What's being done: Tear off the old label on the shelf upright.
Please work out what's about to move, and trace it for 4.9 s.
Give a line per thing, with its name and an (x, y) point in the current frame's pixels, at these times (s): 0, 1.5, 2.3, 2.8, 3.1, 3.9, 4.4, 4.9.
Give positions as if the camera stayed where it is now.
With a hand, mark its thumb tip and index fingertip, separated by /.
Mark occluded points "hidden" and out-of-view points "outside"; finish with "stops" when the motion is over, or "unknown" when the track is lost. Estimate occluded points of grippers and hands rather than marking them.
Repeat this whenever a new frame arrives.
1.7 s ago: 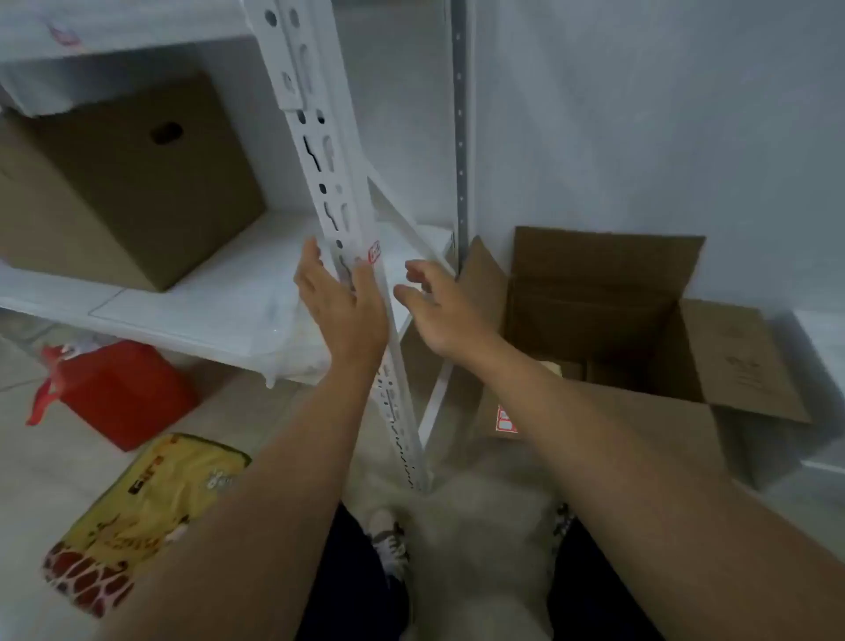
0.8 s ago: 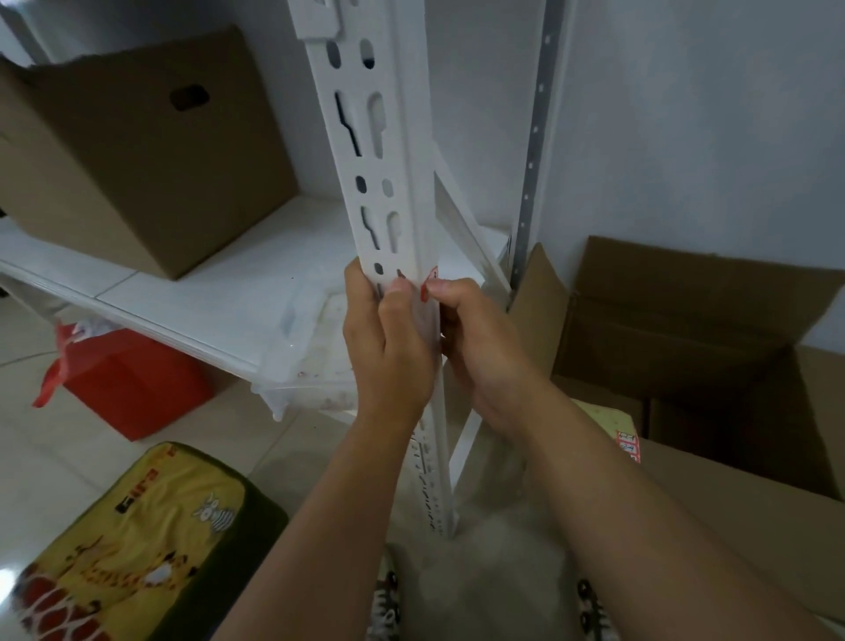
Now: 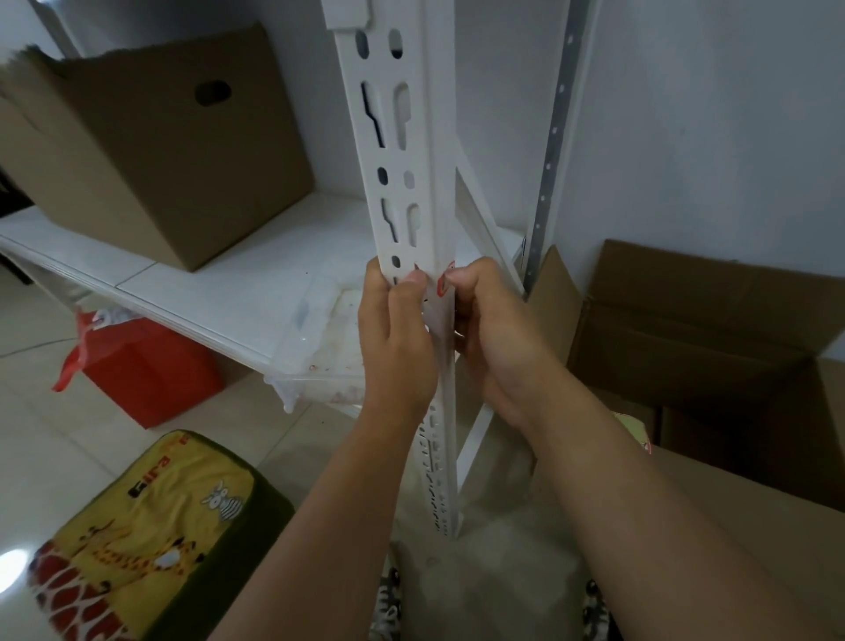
left hand: (415, 275)/(427, 270) (416, 273)/(424, 271) (376, 260)/(435, 258) (379, 258)/(451, 262) (382, 261)/(447, 258) (388, 254)/(436, 258) (392, 255)/(430, 277) (390, 259)/(429, 268)
right hand: (443, 276)/(403, 296) (439, 268)/(409, 285) (443, 303)/(452, 281) (435, 290)/(448, 278) (434, 284)/(446, 287) (436, 274)/(437, 295) (449, 270)/(432, 298) (452, 274)/(440, 311)

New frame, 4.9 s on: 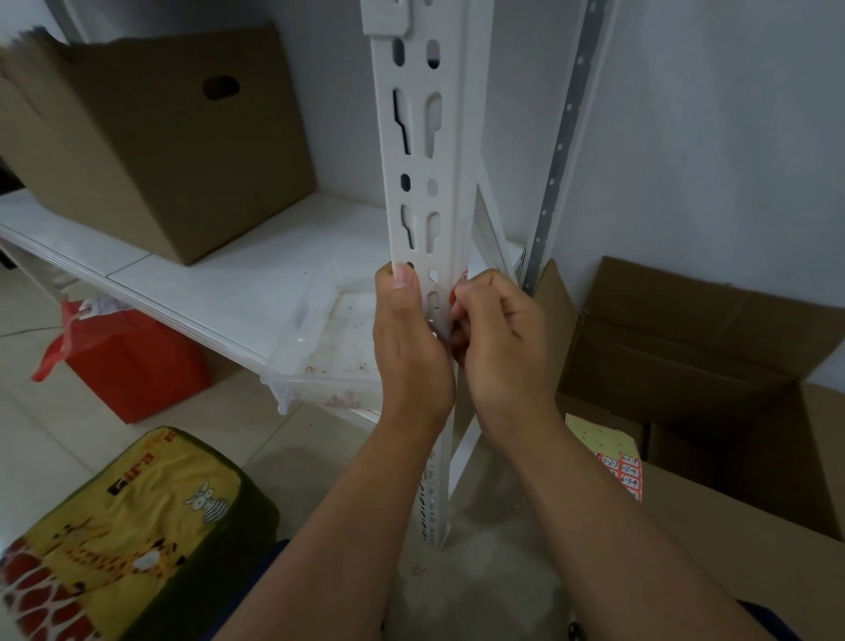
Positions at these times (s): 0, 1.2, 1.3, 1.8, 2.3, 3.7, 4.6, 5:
right hand: (464, 284)/(451, 319) (460, 286)/(454, 325) (462, 288)/(458, 325) (456, 291)/(458, 327) (458, 294)/(463, 334) (457, 284)/(447, 330) (465, 291)/(455, 334) (464, 280)/(457, 328)

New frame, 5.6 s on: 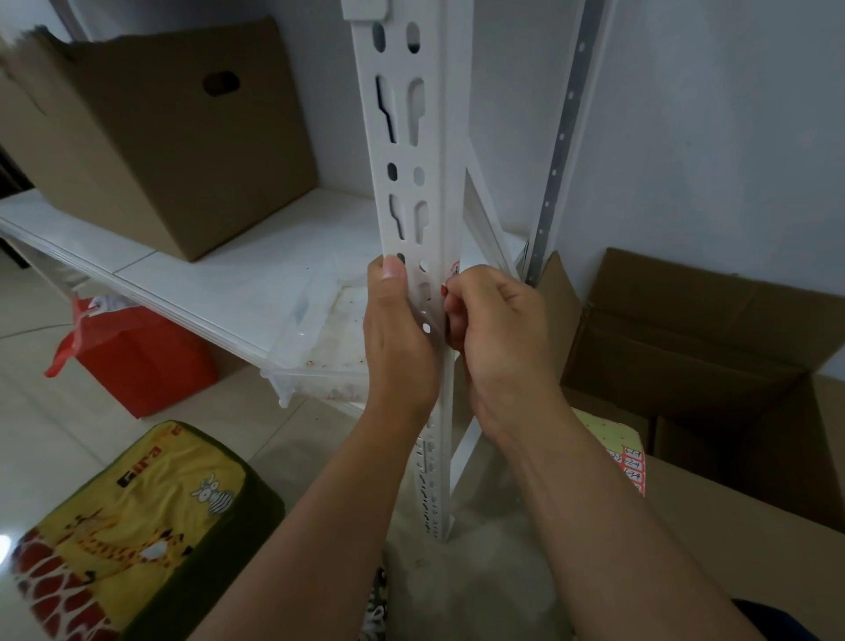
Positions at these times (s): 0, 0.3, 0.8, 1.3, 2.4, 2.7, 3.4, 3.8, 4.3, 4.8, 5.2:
left hand: (392, 257)/(436, 269) (379, 258)/(439, 278) (375, 263)/(441, 279) (376, 263)/(439, 281) (391, 294)/(390, 273) (459, 326)/(454, 288) (388, 307)/(417, 329) (330, 286)/(356, 327) (366, 338)/(349, 334) (359, 290)/(377, 275) (392, 270)/(433, 272)
right hand: (454, 277)/(447, 316) (460, 294)/(458, 319) (446, 279)/(438, 304) (451, 289)/(443, 309) (462, 308)/(443, 321) (502, 315)/(465, 329) (486, 324)/(434, 316) (471, 307)/(458, 308) (491, 305)/(474, 304) (448, 304)/(451, 291) (445, 277)/(447, 269)

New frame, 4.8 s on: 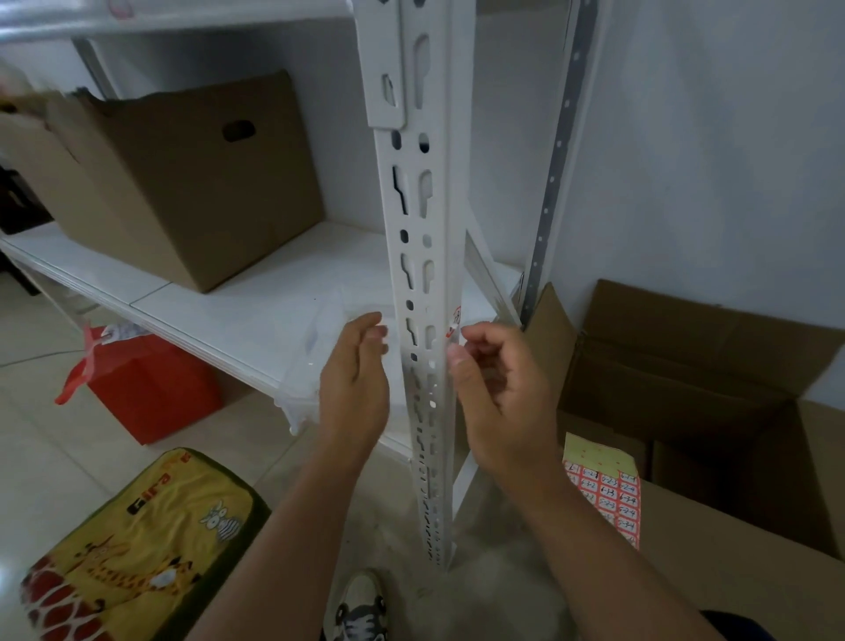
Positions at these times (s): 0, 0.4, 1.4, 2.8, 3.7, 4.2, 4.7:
left hand: (370, 328)/(386, 313) (402, 315)/(437, 313) (463, 352)/(466, 334) (391, 332)/(413, 360) (382, 372)/(358, 353) (378, 342)/(374, 324) (401, 313)/(439, 311)
right hand: (452, 345)/(454, 335) (448, 321)/(450, 314) (479, 346)/(462, 358) (476, 366)/(439, 360) (481, 345)/(465, 355) (457, 334)/(448, 318) (456, 331)/(450, 315)

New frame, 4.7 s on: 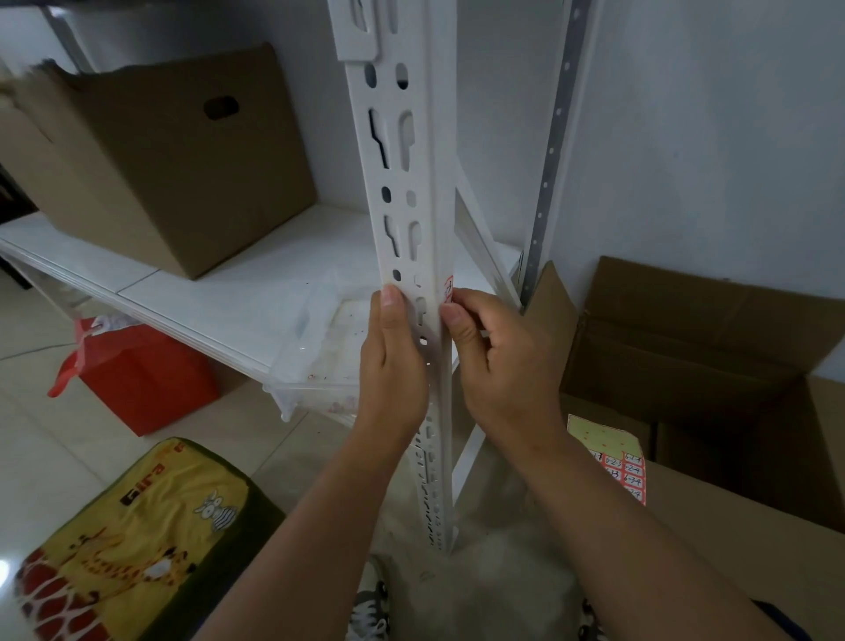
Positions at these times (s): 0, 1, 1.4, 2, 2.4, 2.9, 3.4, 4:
left hand: (388, 284)/(431, 284) (392, 295)/(425, 294) (393, 296)/(429, 300) (393, 297)/(429, 299) (392, 296)/(428, 298) (393, 296)/(430, 297) (391, 295)/(428, 293) (390, 294)/(426, 304)
right hand: (448, 304)/(442, 287) (444, 296)/(415, 291) (445, 296)/(406, 293) (441, 305)/(404, 294) (440, 304)/(407, 298) (439, 306)/(403, 295) stops

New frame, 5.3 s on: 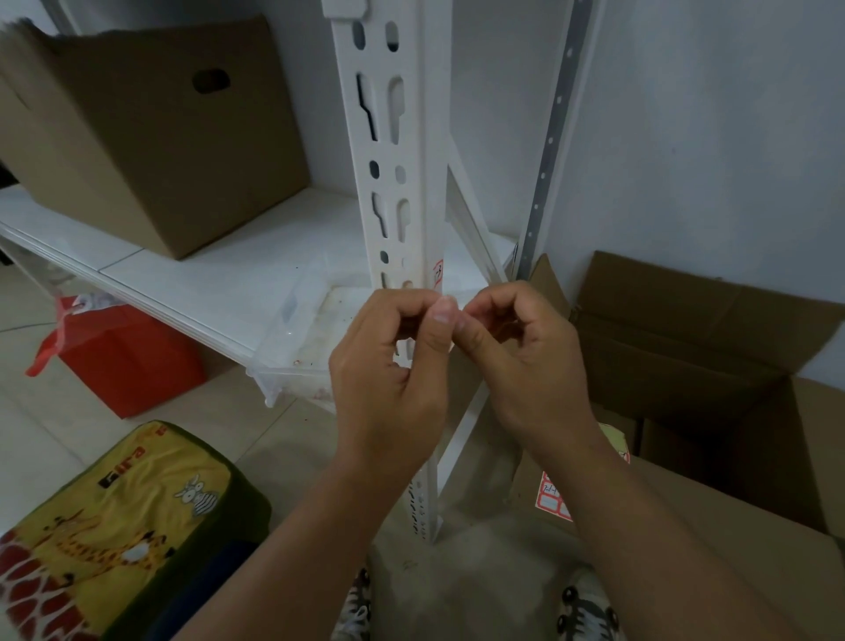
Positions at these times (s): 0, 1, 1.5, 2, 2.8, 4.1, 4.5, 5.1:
left hand: (438, 301)/(449, 306) (342, 306)/(339, 329) (356, 255)/(389, 270) (358, 249)/(414, 259) (359, 249)/(418, 264) (357, 252)/(417, 263) (356, 254)/(420, 268) (356, 251)/(430, 285)
right hand: (453, 307)/(460, 312) (446, 298)/(446, 263) (451, 290)/(449, 262) (444, 282)/(442, 272) (443, 276)/(439, 269) (440, 266)/(428, 298) stops

